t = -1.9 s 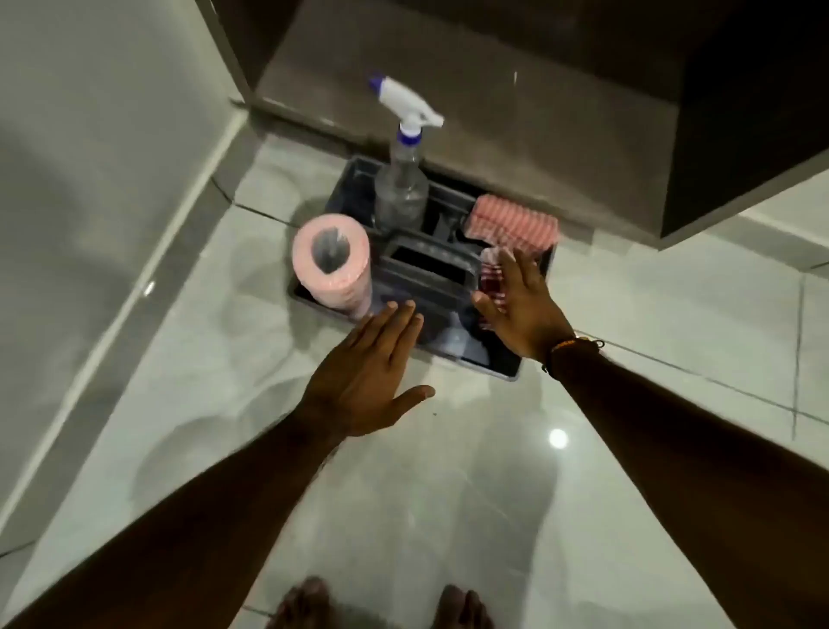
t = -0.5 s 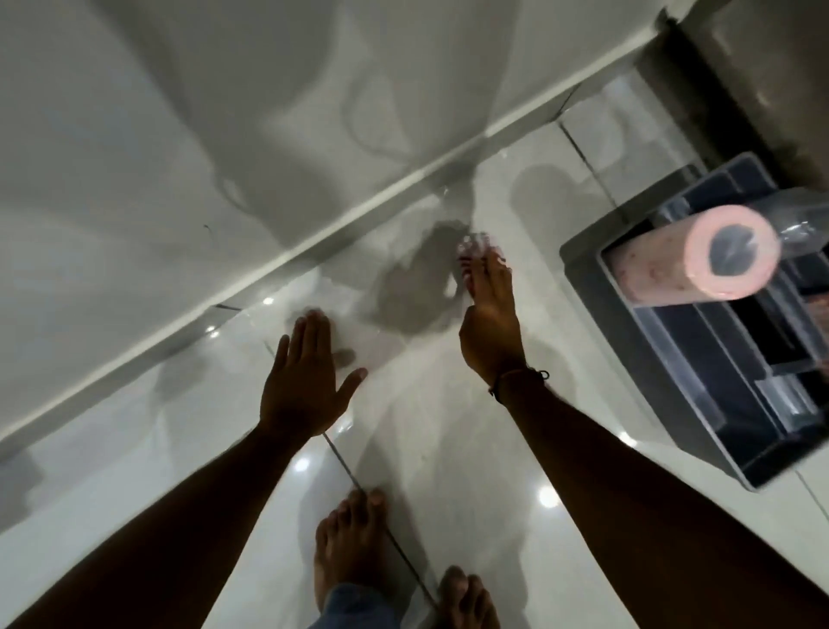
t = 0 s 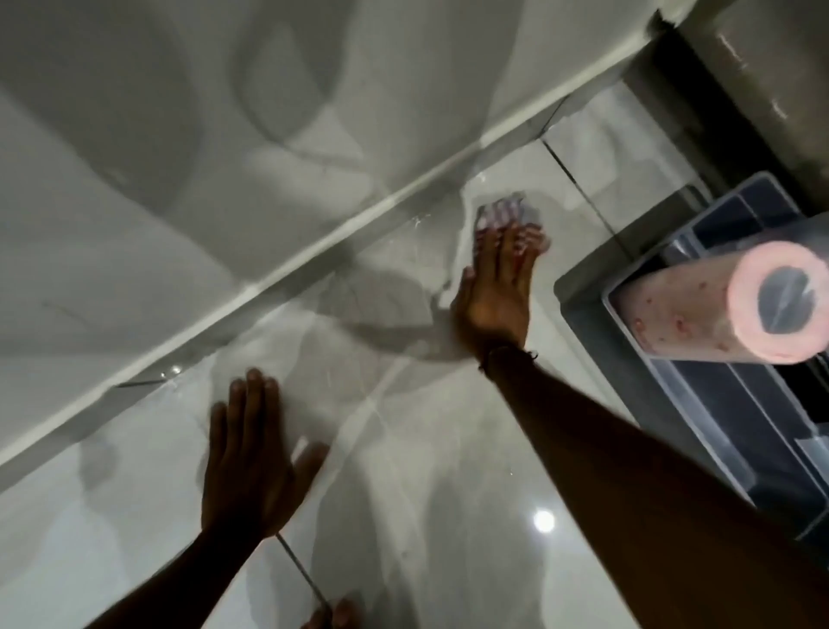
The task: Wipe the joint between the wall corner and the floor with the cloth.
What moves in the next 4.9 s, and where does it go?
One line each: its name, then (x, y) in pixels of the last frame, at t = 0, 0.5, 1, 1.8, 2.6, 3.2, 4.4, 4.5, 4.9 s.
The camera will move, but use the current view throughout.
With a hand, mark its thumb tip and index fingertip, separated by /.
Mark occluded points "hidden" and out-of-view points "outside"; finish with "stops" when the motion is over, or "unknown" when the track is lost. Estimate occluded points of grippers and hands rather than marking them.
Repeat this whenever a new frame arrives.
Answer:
red and white checked cloth: (509, 223) (470, 199) (262, 332) (516, 169) (210, 366) (357, 273) (255, 338) (238, 347) (266, 329)
left hand: (320, 443)/(264, 382) (319, 446)/(264, 386) (285, 458)/(221, 406) (279, 419)/(209, 374) (238, 456)/(171, 423) (247, 459)/(174, 419) (238, 457)/(175, 418) (233, 458)/(177, 420) (232, 459)/(178, 416)
right hand: (472, 271)/(493, 232) (456, 257)/(448, 209) (251, 400)/(240, 353) (486, 200)/(500, 163) (212, 432)/(195, 392) (368, 325)/(342, 285) (239, 403)/(229, 352) (226, 422)/(213, 371) (277, 386)/(243, 346)

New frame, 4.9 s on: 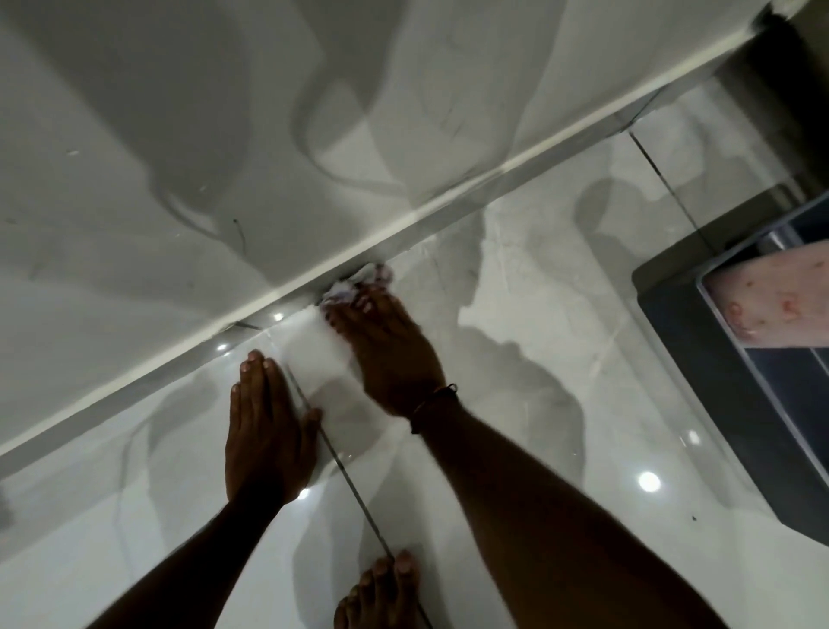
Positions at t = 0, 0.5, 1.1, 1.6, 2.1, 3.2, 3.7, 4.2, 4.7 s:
red and white checked cloth: (356, 288) (584, 166) (477, 228) (308, 316) (392, 271) (447, 242) (294, 323) (539, 191) (661, 123)
left hand: (312, 407)/(267, 363) (310, 410)/(263, 361) (314, 410)/(267, 364) (325, 414)/(265, 367) (328, 413)/(268, 365) (328, 412)/(270, 365) (319, 413)/(266, 364) (329, 410)/(269, 365) (341, 407)/(274, 361)
right hand: (361, 343)/(334, 302) (550, 210)/(568, 164) (456, 272)/(458, 233) (315, 375)/(293, 336) (403, 315)/(372, 279) (437, 292)/(427, 250) (315, 363)/(290, 350) (530, 245)/(516, 196) (614, 168)/(648, 128)

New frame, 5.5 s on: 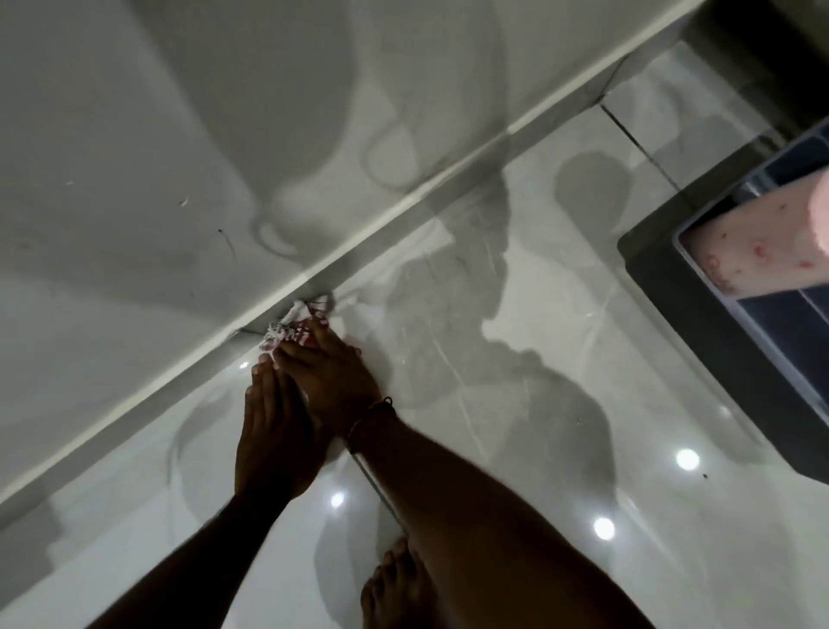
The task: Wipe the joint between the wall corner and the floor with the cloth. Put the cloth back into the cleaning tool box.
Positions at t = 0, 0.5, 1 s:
red and white checked cloth: (294, 327) (737, 375) outside
left hand: (339, 416)/(280, 370) (641, 479)/(555, 357) outside
right hand: (295, 369)/(281, 348) (756, 428)/(734, 356) outside

